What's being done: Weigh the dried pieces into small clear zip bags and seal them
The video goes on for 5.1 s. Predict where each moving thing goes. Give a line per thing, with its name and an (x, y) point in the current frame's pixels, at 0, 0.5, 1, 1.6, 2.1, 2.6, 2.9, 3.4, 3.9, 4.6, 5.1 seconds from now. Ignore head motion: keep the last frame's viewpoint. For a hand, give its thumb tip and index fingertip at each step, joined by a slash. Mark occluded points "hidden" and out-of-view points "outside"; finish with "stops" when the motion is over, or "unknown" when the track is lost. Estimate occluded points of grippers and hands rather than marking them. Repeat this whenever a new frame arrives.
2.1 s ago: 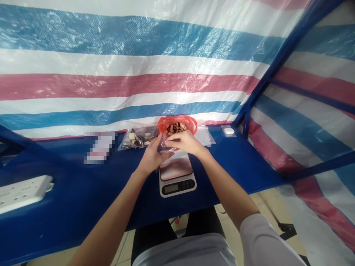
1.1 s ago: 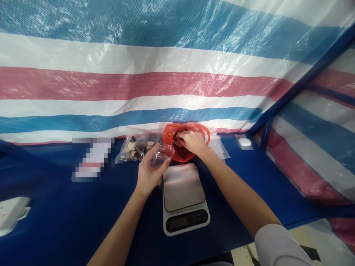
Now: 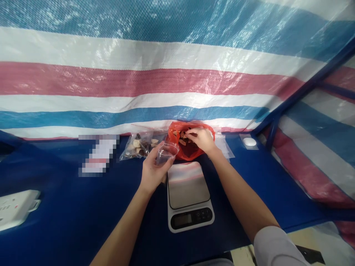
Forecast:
small clear zip bag: (166, 154) (169, 156) (167, 159) (164, 162) (165, 160) (170, 162) (178, 164) (190, 177) (191, 175) (189, 171) (189, 171)
handful of dried slices: (184, 136) (182, 138) (168, 155) (165, 161) (166, 165) (168, 168) (173, 168) (181, 179) (185, 175) (182, 173) (182, 173)
left hand: (173, 157)/(166, 143) (175, 160)/(169, 145) (177, 163)/(171, 146) (177, 163)/(172, 148) (177, 164)/(166, 142) (178, 172)/(168, 143) (177, 172)/(175, 150) (182, 187)/(181, 161) (179, 185)/(179, 163) (160, 178)/(160, 164) (163, 179)/(162, 163)
right hand: (187, 134)/(184, 134) (184, 135)/(182, 133) (171, 152)/(168, 153) (167, 159)/(162, 164) (170, 158)/(166, 161) (176, 155)/(171, 155) (193, 163)/(188, 160) (208, 173)/(205, 170) (213, 174)/(209, 171) (218, 167)/(214, 161) (213, 170)/(211, 158)

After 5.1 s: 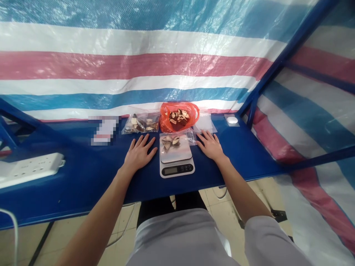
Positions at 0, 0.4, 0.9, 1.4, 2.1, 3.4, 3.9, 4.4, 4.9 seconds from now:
left hand: (155, 149)/(155, 138) (155, 148)/(154, 138) (155, 148)/(154, 138) (155, 148)/(154, 138) (155, 148)/(154, 138) (172, 144)/(175, 138) (174, 122)/(176, 122) (171, 119)/(171, 123) (166, 120)/(166, 124)
right hand: (197, 142)/(196, 134) (197, 142)/(196, 134) (197, 141)/(196, 134) (197, 142)/(196, 134) (197, 142)/(196, 134) (191, 135)/(190, 133) (182, 126)/(179, 124) (185, 121)/(184, 117) (180, 124)/(179, 124)

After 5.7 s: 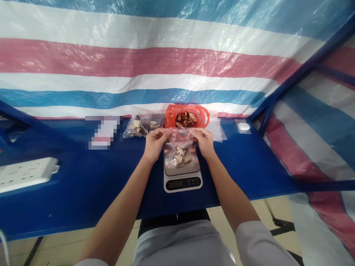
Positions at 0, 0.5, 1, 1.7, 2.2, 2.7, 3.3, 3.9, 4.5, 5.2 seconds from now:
small clear zip bag: (180, 149) (181, 148) (180, 149) (181, 150) (181, 151) (181, 153) (181, 152) (181, 154) (181, 154) (183, 155)
handful of dried slices: (180, 157) (182, 155) (181, 157) (182, 158) (183, 159) (183, 159) (181, 158) (182, 160) (183, 160) (186, 161)
left hand: (171, 132)/(171, 133) (171, 133)/(171, 135) (171, 133)/(170, 135) (174, 134)/(173, 135) (176, 135)/(174, 135) (178, 136)/(176, 135) (180, 136)/(178, 135) (182, 137)/(180, 136) (180, 136)/(179, 136) (180, 138)/(180, 139)
right hand: (190, 130)/(190, 132) (191, 130)/(190, 131) (190, 130)/(188, 133) (188, 131)/(187, 135) (187, 132)/(187, 135) (184, 136)/(184, 137) stops

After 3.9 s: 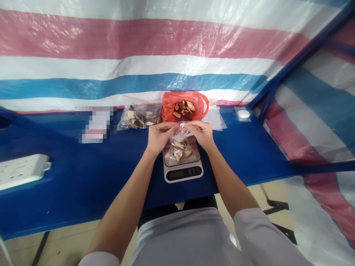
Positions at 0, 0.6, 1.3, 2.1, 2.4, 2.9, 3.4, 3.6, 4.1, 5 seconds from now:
small clear zip bag: (180, 144) (180, 144) (182, 146) (176, 143) (156, 131) (141, 112) (139, 113) (139, 113) (140, 114) (146, 113)
handful of dried slices: (181, 151) (183, 151) (186, 151) (177, 149) (157, 138) (144, 118) (142, 120) (143, 120) (141, 120) (148, 118)
left hand: (180, 126)/(179, 126) (178, 126)/(177, 126) (178, 127)/(178, 129) (169, 122)/(170, 124) (143, 111)/(146, 113) (135, 122)/(138, 114) (136, 124)/(140, 119) (136, 123)/(138, 118) (135, 124)/(138, 118) (142, 127)/(143, 119)
right hand: (185, 125)/(183, 128) (185, 126)/(183, 127) (183, 126)/(183, 129) (178, 128)/(177, 130) (157, 122)/(156, 124) (147, 102)/(145, 105) (147, 108)/(144, 103) (146, 109)/(143, 103) (145, 119)/(142, 111) (192, 126)/(184, 120)

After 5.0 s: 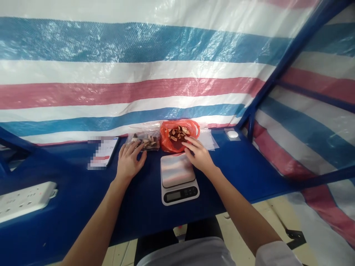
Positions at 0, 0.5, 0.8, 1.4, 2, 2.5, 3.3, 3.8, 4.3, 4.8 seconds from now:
small clear zip bag: hidden hidden (206, 138) (206, 138) (203, 139) (206, 139) (184, 149) (178, 146) (161, 158) (160, 155)
left hand: (145, 151)/(146, 144) (157, 162)/(157, 154) (158, 164)/(157, 153) (158, 164)/(158, 153) (158, 163)/(158, 153) (157, 162)/(157, 155) (178, 150)/(182, 150) (171, 147)/(170, 143) (160, 142)/(161, 143) (162, 143)/(164, 142)
right hand: (187, 148)/(181, 143) (201, 145)/(199, 140) (198, 147)/(198, 140) (200, 146)/(197, 143) (204, 143)/(201, 140) (215, 138)/(213, 136) (192, 143)/(190, 141) (191, 144)/(187, 142) (171, 136)/(170, 134) (169, 144)/(169, 144)

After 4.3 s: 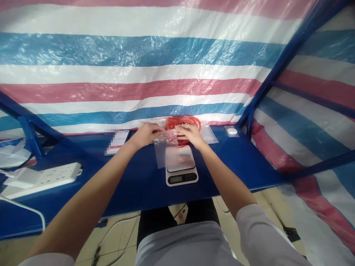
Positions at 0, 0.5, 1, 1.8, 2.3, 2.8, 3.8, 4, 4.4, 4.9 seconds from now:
left hand: (165, 133)/(166, 134) (167, 134)/(168, 134) (169, 133)/(169, 141) (171, 137)/(170, 140) (172, 140)/(171, 144) (168, 141)/(166, 143) (178, 148)/(169, 131) (176, 146)/(169, 132) (176, 149)/(166, 130) (178, 149)/(166, 130)
right hand: (175, 127)/(174, 127) (173, 136)/(172, 136) (174, 137)/(172, 137) (170, 140)/(169, 140) (172, 141)/(171, 143) (175, 138)/(176, 141) (174, 138)/(173, 139) (177, 136)/(176, 134) (167, 143)/(167, 146) (169, 138)/(167, 140)

